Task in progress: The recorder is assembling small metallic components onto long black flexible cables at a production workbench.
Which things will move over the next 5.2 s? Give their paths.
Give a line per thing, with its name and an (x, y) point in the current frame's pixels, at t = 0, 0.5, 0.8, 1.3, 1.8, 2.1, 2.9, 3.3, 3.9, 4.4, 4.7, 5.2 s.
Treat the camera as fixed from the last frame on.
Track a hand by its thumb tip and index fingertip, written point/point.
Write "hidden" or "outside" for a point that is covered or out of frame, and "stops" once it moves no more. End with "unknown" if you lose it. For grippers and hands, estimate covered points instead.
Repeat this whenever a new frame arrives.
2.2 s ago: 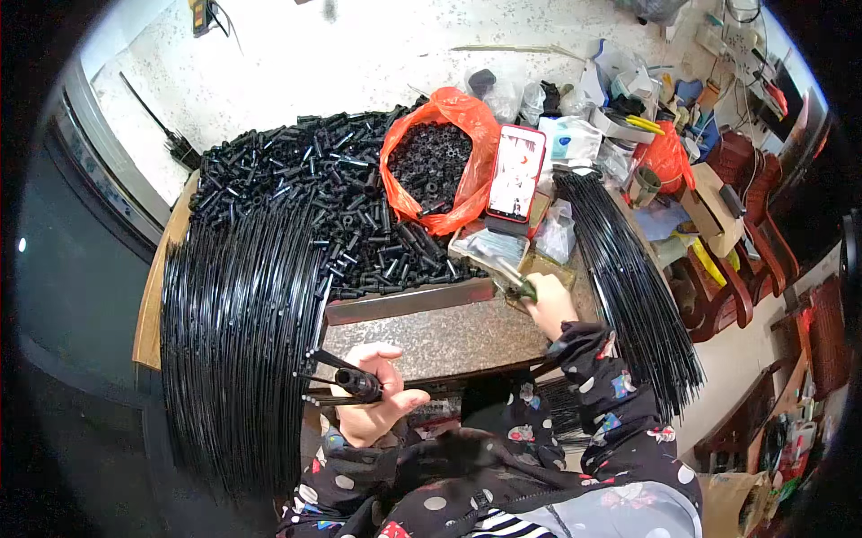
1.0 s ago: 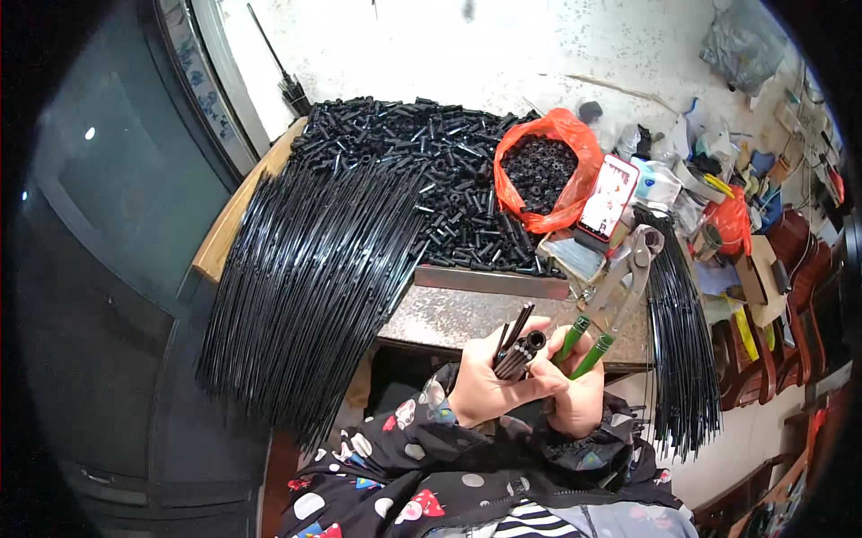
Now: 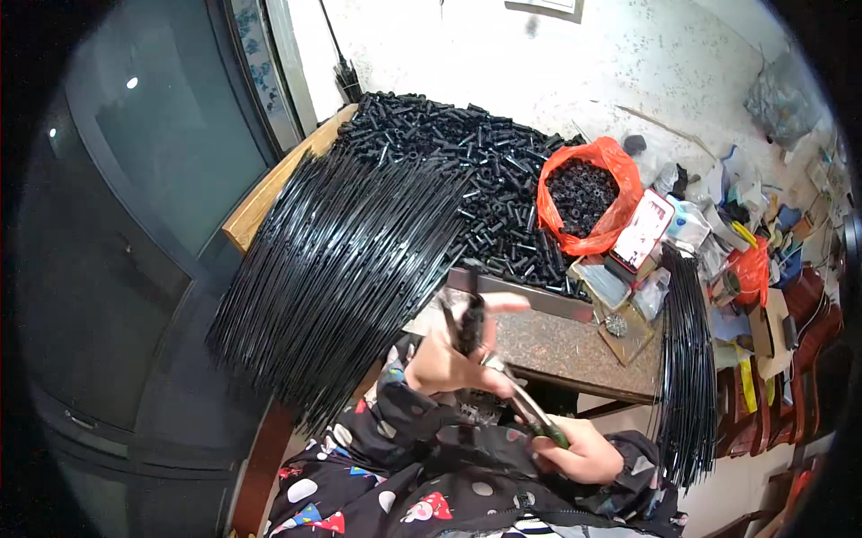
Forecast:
green-handled pincers: (527, 405) (553, 405) (552, 400) (548, 409) (581, 346) (583, 346) (605, 355) stops
bundle of black ribs with runner: (467, 324) (502, 340) (510, 330) (499, 333) (443, 327) (334, 293) (581, 390) (550, 371) (570, 354) (564, 360) (564, 365) (524, 379)
small black plastic ring cap: hidden hidden hidden hidden hidden hidden hidden hidden hidden hidden (552, 254) (547, 338)
left hand: (517, 405)/(520, 313) (548, 382)/(534, 365) (560, 381)/(545, 356) (560, 373)/(539, 363) (489, 355)/(468, 351) (389, 348)/(387, 337) (489, 406)/(503, 429) (540, 382)/(548, 374) (567, 278)/(569, 269) (561, 239)/(558, 229) (549, 262)/(561, 256) (539, 349)/(555, 339)
right hand: (546, 458)/(530, 437) (571, 467)/(549, 439) (567, 446)/(556, 406) (549, 449)/(545, 405) (587, 385)/(606, 377) (587, 389)/(607, 376) (700, 391)/(678, 372) (584, 385)/(580, 375) (618, 329)/(612, 328) (602, 353)/(596, 343) (610, 352)/(605, 344) (564, 370)/(570, 358)

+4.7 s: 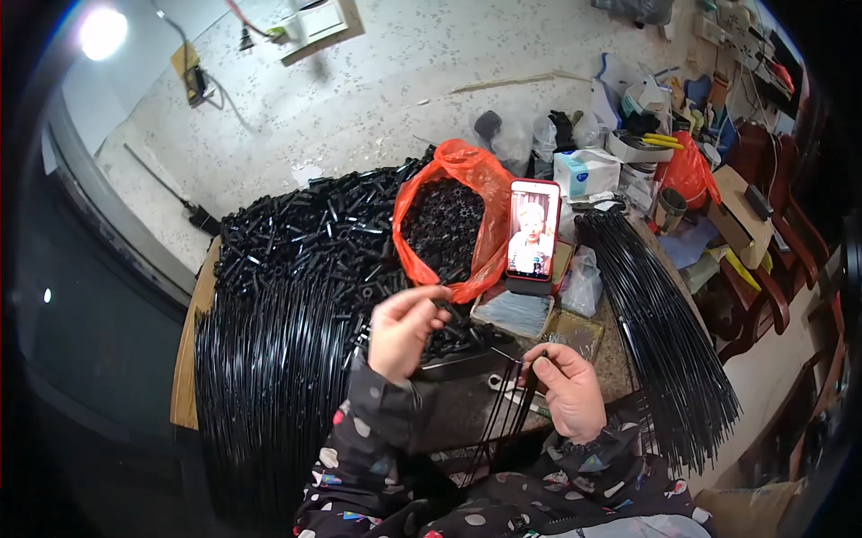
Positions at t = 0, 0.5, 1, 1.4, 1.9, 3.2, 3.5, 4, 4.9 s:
bundle of black ribs with runner: (504, 414) (454, 467) (450, 483) (457, 478) (484, 437) (443, 455) (442, 460) (422, 471) (443, 451)
small black plastic ring cap: (440, 305) (453, 424) (443, 442) (459, 448) (484, 402) (446, 440) (437, 449) (417, 455) (441, 441)
left hand: (441, 315)/(451, 301) (450, 439)/(462, 421) (443, 464)/(446, 449) (451, 457)/(462, 451) (488, 432)/(476, 428) (471, 461)/(463, 435) (455, 477)/(462, 445) (416, 484)/(448, 454) (448, 458)/(484, 415)
right hand: (548, 376)/(539, 369) (491, 442)/(494, 424) (485, 459)/(487, 437) (493, 454)/(494, 432) (511, 428)/(502, 405) (476, 459)/(489, 442) (467, 473)/(475, 428) (463, 484)/(453, 465) (563, 437)/(553, 417)

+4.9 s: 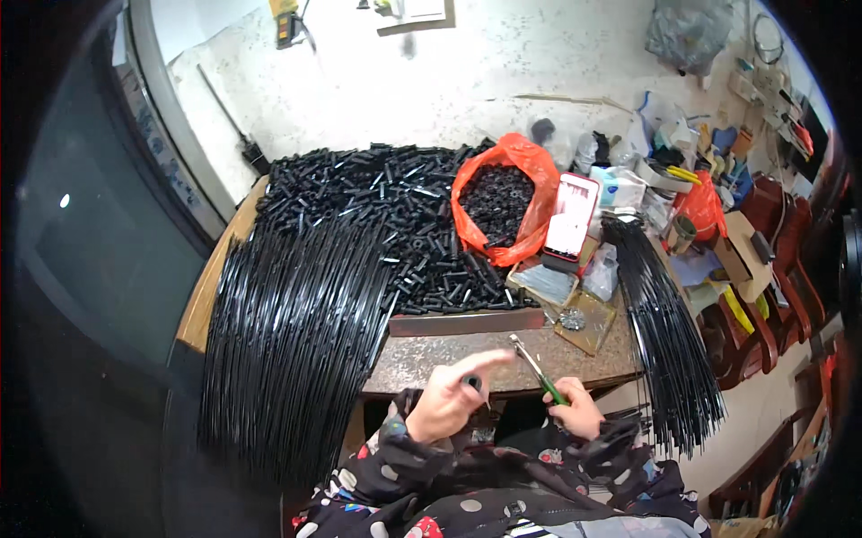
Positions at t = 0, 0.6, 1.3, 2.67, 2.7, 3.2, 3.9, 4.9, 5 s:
green-handled pincers: (540, 373) (513, 388) (524, 386) (510, 417) (509, 418) (521, 355) (549, 336) (646, 342) (628, 333)
bundle of black ribs with runner: (473, 394) (429, 384) (440, 376) (453, 388) (454, 389) (417, 390) (443, 397) (532, 429) (529, 432)
small black plastic ring cap: (473, 383) (431, 373) (439, 365) (451, 373) (451, 374) (409, 383) (440, 390) (523, 429) (519, 434)
left hand: (481, 395)/(512, 369) (424, 363)/(465, 340) (485, 361)/(490, 337) (517, 394)/(500, 366) (517, 394)/(501, 365) (483, 399)/(452, 355) (500, 416)/(482, 374) (573, 444)/(552, 373) (571, 449)/(554, 379)
right hand: (564, 423)/(558, 402) (579, 434)/(578, 415) (571, 416)/(561, 399) (550, 467)/(518, 443) (546, 470)/(516, 447) (539, 406)/(536, 398) (592, 358)/(586, 344) (565, 389)/(588, 370) (565, 392)/(582, 370)

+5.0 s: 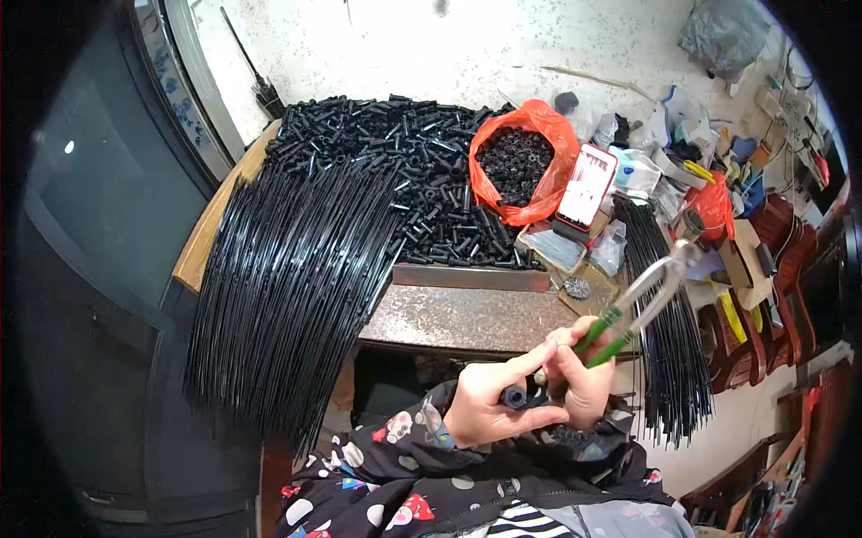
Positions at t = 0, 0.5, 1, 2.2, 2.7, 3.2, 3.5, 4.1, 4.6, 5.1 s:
green-handled pincers: (636, 304) (606, 312) (617, 355) (521, 375) (501, 382) (492, 318) (480, 314) (528, 315) stops
bundle of black ribs with runner: (525, 397) (505, 376) (503, 373) (453, 342) (442, 348) (373, 353) (326, 333) (712, 247) (671, 291) hidden
small black plastic ring cap: (515, 397) (501, 367) (504, 362) (452, 329) (435, 337) (373, 344) hidden hidden hidden hidden
left hand: (565, 420)/(557, 343) (556, 395)/(539, 329) (551, 398)/(542, 328) (509, 347)/(495, 331) (485, 355)/(472, 339) (396, 362)/(423, 342) (328, 331)/(342, 285) (440, 312)/(436, 307) (443, 333)/(439, 331) (432, 343)/(430, 343)
right hand: (566, 359)/(584, 339) (534, 381)/(553, 364) (526, 388)/(552, 355) (558, 427)/(534, 387) (517, 434)/(502, 392) (504, 355)/(523, 342) (498, 360)/(514, 331) (719, 332)/(734, 315) (679, 334)/(690, 311) (570, 282)/(575, 255)

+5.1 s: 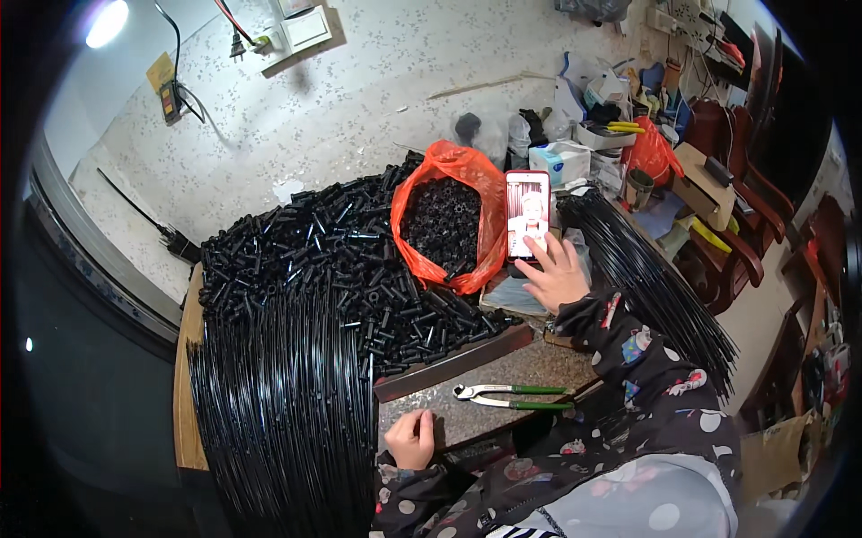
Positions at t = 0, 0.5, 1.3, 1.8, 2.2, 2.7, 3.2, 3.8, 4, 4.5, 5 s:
bunch of thin black ribs: hidden hidden hidden hidden hidden hidden (248, 428) (151, 296) (227, 255) (379, 292) (441, 310)
left hand: (436, 426)/(433, 426) (429, 427)/(425, 428) (286, 459)/(259, 441) (291, 468)/(277, 462) (293, 465)/(280, 465) (298, 445)/(288, 447) (269, 457)/(266, 474) (189, 311)/(205, 313) (263, 260)/(279, 268) (420, 313)/(422, 290) (320, 448)/(309, 451)
right hand: (537, 304)/(530, 278) (540, 312)/(536, 290) (535, 404)/(519, 380) (543, 401)/(528, 379) (545, 406)/(532, 383) (545, 389)/(531, 369) (547, 380)/(534, 359) (564, 369)/(545, 345) (574, 364)/(558, 340) (491, 410)/(480, 357) (523, 379)/(505, 382)

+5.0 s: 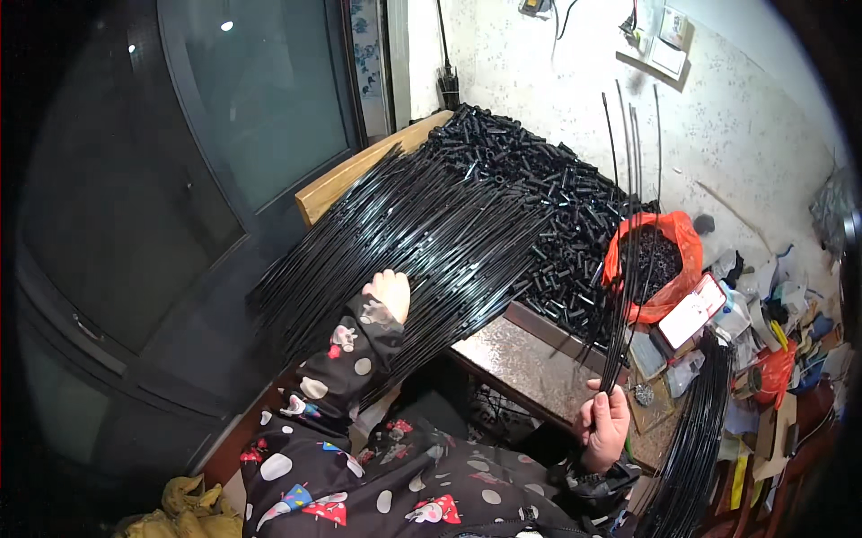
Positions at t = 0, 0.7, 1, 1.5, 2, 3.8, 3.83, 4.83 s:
bunch of thin black ribs: (621, 309) (620, 320) (615, 319) (603, 293) (567, 386) (548, 369) stops
left hand: (415, 304)/(405, 297) (389, 254)/(382, 254) (465, 218)/(469, 232) (628, 329)/(634, 329) (533, 454)/(549, 455) (513, 448)/(543, 449) stops
right hand: (612, 407)/(599, 397) (604, 419)/(595, 411) (603, 405)/(595, 398) (544, 441)/(546, 424) (600, 368)/(565, 373) (666, 376)/(678, 360) stops

